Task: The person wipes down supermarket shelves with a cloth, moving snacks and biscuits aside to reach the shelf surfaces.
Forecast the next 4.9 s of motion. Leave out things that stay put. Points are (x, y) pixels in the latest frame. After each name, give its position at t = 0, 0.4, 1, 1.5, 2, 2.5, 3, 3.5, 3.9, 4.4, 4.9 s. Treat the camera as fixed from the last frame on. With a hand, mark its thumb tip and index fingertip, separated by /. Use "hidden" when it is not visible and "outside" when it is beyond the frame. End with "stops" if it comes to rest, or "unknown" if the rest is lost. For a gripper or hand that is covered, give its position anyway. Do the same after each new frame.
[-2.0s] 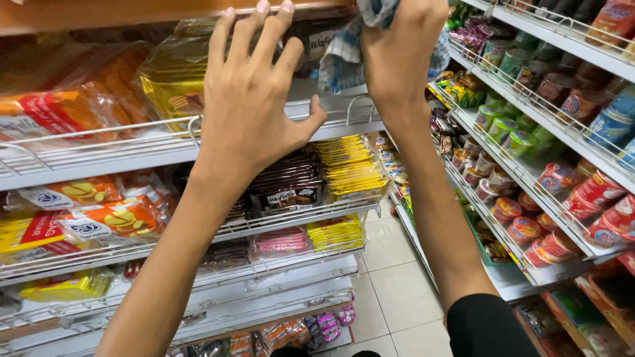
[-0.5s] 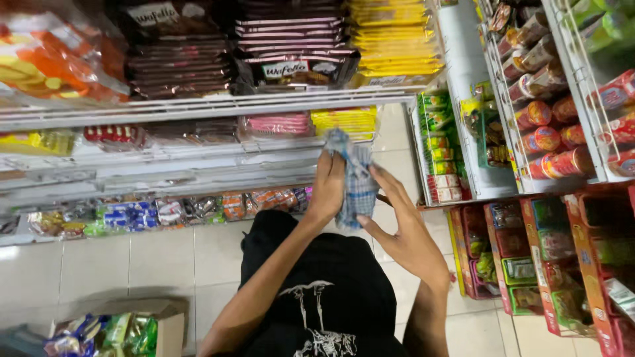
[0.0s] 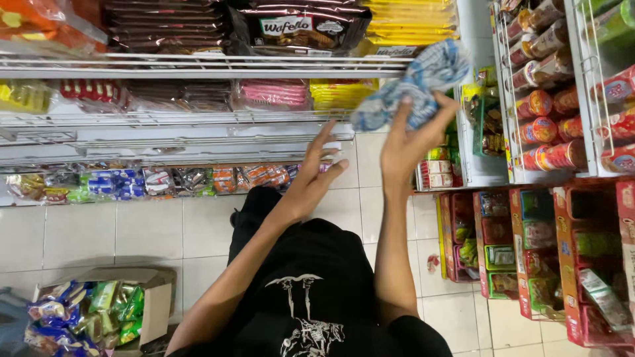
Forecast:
blue and white checked cloth: (415, 87) (386, 104) (362, 96) (275, 89) (197, 90) (122, 94) (9, 109) outside outside outside outside
left hand: (346, 165)/(335, 120) (270, 174)/(264, 146) (269, 172)/(273, 151) (244, 152)/(251, 140) (150, 132)/(163, 123) (109, 149)/(123, 138) outside outside outside outside outside
right hand: (400, 101)/(429, 90) (373, 116)/(391, 108) (375, 105)/(391, 93) (274, 104)/(295, 91) (197, 101)/(228, 87) (143, 100)/(170, 85) (12, 119)/(39, 106) outside (53, 86)/(51, 73) (59, 91)/(51, 72) (50, 68)/(61, 70)

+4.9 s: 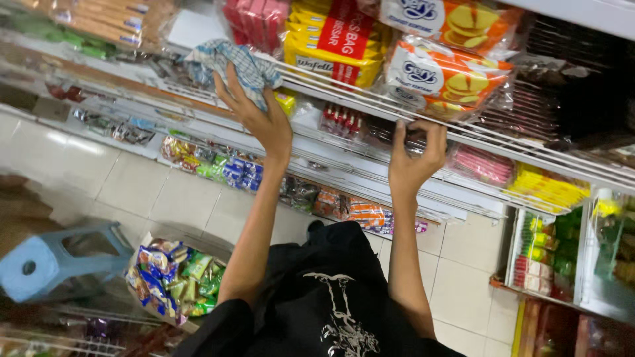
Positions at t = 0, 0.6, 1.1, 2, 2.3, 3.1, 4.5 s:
blue and white checked cloth: (232, 69) (296, 111) (379, 145) (340, 161) (359, 162) (415, 197) (406, 168)
left hand: (270, 90)/(237, 68) (314, 133)/(292, 104) (382, 165)/(370, 133) (249, 149)/(278, 123) (249, 148)/(279, 126) (332, 150)/(324, 156) (343, 193)/(345, 180)
right hand: (402, 122)/(414, 127) (421, 147)/(430, 143) (412, 169)/(420, 153) (446, 181)/(439, 175) (459, 193)/(458, 168) (520, 248)/(539, 245) (425, 176)/(451, 149)

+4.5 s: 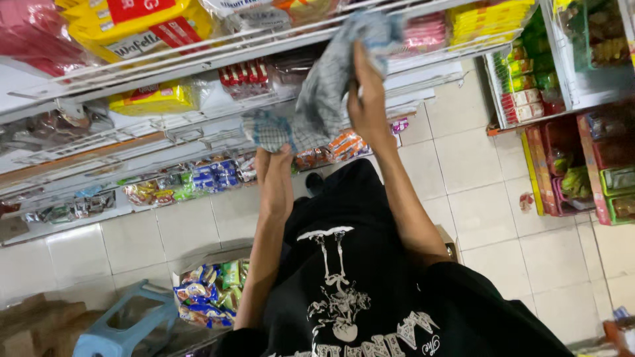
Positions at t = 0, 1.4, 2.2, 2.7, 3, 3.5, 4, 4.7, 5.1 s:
blue and white checked cloth: (327, 87) (362, 152) (486, 85) (394, 105) (519, 70) (500, 71) (560, 58) (506, 36) (489, 41)
left hand: (282, 151)/(276, 136) (333, 145)/(346, 142) (360, 118)/(380, 110) (406, 104)/(418, 100) (462, 80)/(458, 60) (449, 87)/(449, 45) (451, 79)/(453, 50) (441, 64)/(441, 48) (423, 84)/(424, 54)
right hand: (353, 82)/(360, 38) (358, 182)/(370, 138) (519, 75)/(505, 74) (402, 113)/(397, 105) (520, 70)/(516, 65) (519, 79)/(503, 69) (570, 70)/(561, 61) (478, 67)/(483, 32) (476, 52)/(464, 44)

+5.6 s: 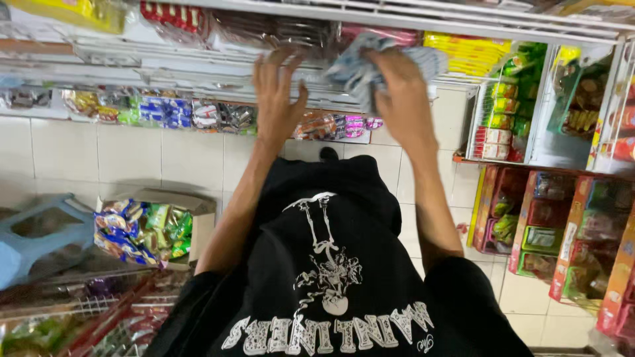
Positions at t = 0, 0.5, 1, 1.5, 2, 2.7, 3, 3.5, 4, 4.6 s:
blue and white checked cloth: (382, 65) (347, 69) (207, 62) (245, 65) (246, 63) (228, 60) (222, 66) (237, 67) (232, 70) (224, 68)
left hand: (302, 86)/(300, 59) (252, 92)/(249, 58) (221, 100)/(207, 65) (216, 107)/(196, 64) (208, 102)/(194, 68) (164, 91)/(143, 56) (162, 91)/(144, 57) (165, 91)/(146, 55) stops
right hand: (372, 90)/(364, 57) (306, 85)/(311, 65) (222, 83)/(223, 44) (245, 80)/(242, 65) (246, 83)/(243, 74) (226, 63)/(236, 44) (226, 62)/(225, 41) (229, 77)/(233, 55) (225, 76)/(226, 50) (216, 77)/(219, 57)

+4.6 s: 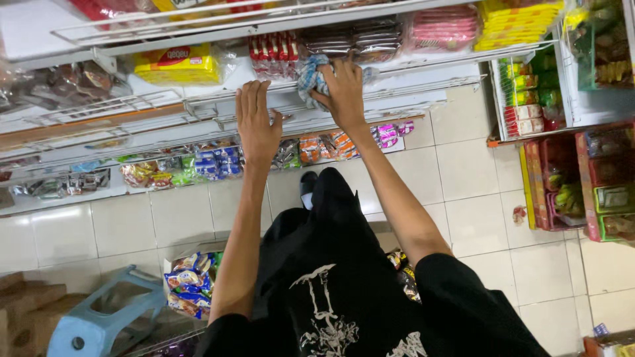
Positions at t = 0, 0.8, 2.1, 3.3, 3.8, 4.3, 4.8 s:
blue and white checked cloth: (321, 79) (329, 69) (392, 67) (470, 167) (474, 42) (468, 47) (461, 49)
left hand: (276, 111)/(266, 81) (274, 102)/(265, 76) (342, 90)/(343, 69) (413, 75)/(407, 57) (409, 67)/(398, 60) (420, 66)/(414, 57) (407, 68)/(405, 52)
right hand: (312, 91)/(319, 69) (315, 80)/(331, 61) (383, 63)/(393, 60) (474, 169)/(463, 161) (458, 82)/(454, 63) (439, 70)/(447, 44) (433, 69)/(441, 43)

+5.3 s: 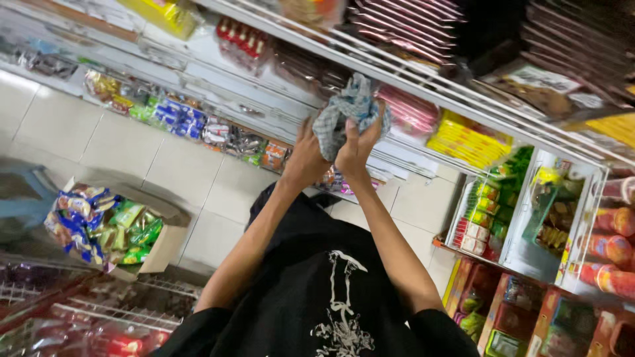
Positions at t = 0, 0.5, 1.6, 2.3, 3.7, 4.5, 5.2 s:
blue and white checked cloth: (349, 114) (168, 38) (170, 36) (167, 48) (134, 76) (183, 127) (192, 88)
left hand: (332, 150)/(335, 121) (189, 154)/(200, 143) (150, 43)/(138, 16) (136, 52)/(126, 16) (135, 71)/(149, 65) (181, 123)/(179, 107) (182, 92)/(175, 91)
right hand: (348, 119)/(373, 93) (190, 64)/(167, 34) (171, 70)/(165, 35) (196, 59)/(190, 29) (102, 105)/(121, 66) (184, 171)/(185, 167) (156, 147)/(160, 139)

